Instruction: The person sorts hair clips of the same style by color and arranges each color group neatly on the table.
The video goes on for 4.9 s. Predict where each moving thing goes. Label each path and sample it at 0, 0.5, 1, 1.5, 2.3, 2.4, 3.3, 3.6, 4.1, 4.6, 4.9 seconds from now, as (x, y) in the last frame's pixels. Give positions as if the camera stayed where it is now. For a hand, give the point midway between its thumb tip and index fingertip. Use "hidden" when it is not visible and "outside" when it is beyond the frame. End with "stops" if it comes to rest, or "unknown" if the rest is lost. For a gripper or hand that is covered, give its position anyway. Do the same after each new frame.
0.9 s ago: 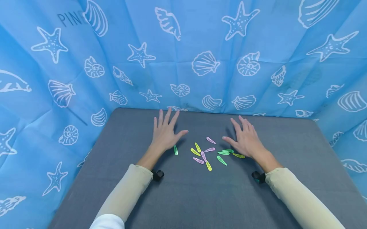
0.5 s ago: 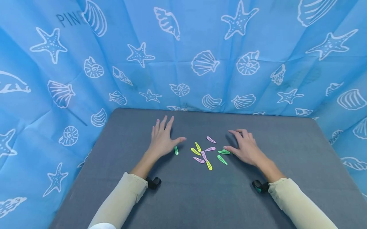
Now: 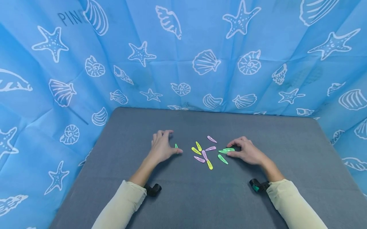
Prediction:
green hair clip: (176, 147) (176, 146) (180, 146) (179, 137) (177, 135) (178, 132) (172, 120) stops
left hand: (181, 140) (181, 147) (182, 148) (181, 137) (179, 133) (179, 131) (175, 120) (179, 118) stops

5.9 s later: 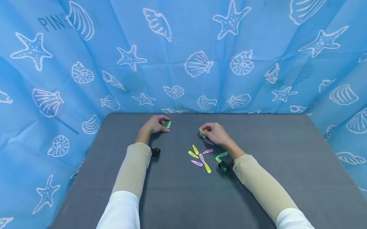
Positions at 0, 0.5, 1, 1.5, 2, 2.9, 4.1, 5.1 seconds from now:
green hair clip: (201, 131) (183, 125) (177, 124) stops
green hair clip: (222, 155) (222, 155) (222, 155) (222, 155) (222, 155) (221, 154) (197, 131) (184, 124)
right hand: (204, 132) (186, 122) (179, 121) (185, 121) (207, 131) (225, 155) (199, 128) (187, 121)

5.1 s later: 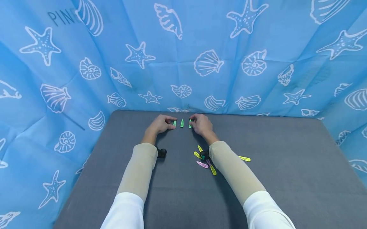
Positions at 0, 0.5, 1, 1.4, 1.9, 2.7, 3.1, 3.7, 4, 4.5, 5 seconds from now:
green hair clip: (226, 164) (226, 164) (226, 164) (226, 164) (226, 164) (229, 170) (224, 168) (217, 148) (209, 136) (201, 126) (200, 124)

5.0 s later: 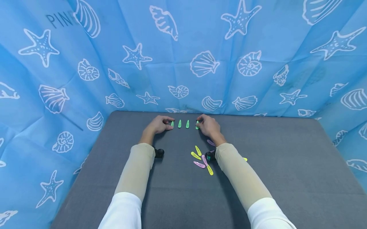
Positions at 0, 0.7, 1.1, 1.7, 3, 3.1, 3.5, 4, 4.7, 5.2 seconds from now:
yellow hair clip: (196, 155) (196, 155) (196, 155) (196, 155) (196, 155) (196, 155) (196, 155) (196, 156) (200, 154) (171, 138)
left hand: (177, 123) (176, 122) (176, 121) (177, 122) (190, 134) (191, 137) (195, 147) (200, 154) (201, 153) (175, 139)
right hand: (201, 122) (198, 124) (198, 124) (198, 124) (231, 138) (233, 142) (241, 153) (245, 156) stops

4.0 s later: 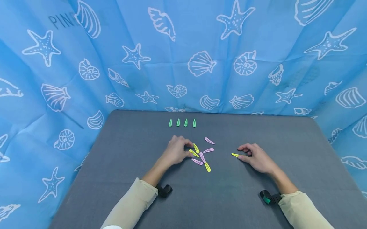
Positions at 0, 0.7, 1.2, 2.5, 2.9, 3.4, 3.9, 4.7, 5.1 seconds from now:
yellow hair clip: (194, 153) (198, 151) (170, 136) stops
yellow hair clip: (236, 155) (237, 155) (237, 155) (235, 150) (215, 145) (186, 138) (177, 136) stops
left hand: (197, 151) (198, 150) (174, 137) stops
right hand: (241, 153) (241, 154) (241, 155) (236, 151) (217, 144) (188, 136) (180, 133) (185, 122) (194, 138)

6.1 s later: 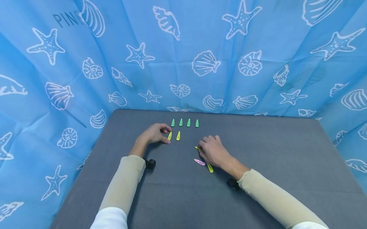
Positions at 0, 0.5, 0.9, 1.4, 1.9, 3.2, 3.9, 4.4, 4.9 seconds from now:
yellow hair clip: (198, 148) (195, 146) (190, 139) (187, 135) stops
yellow hair clip: (210, 168) (210, 168) (210, 168) (210, 168) (210, 168) (210, 168) (209, 165) (210, 156) (198, 139)
right hand: (202, 150) (198, 143) (194, 137) (192, 134) (192, 127) (211, 165) (217, 168) (212, 155) (202, 136)

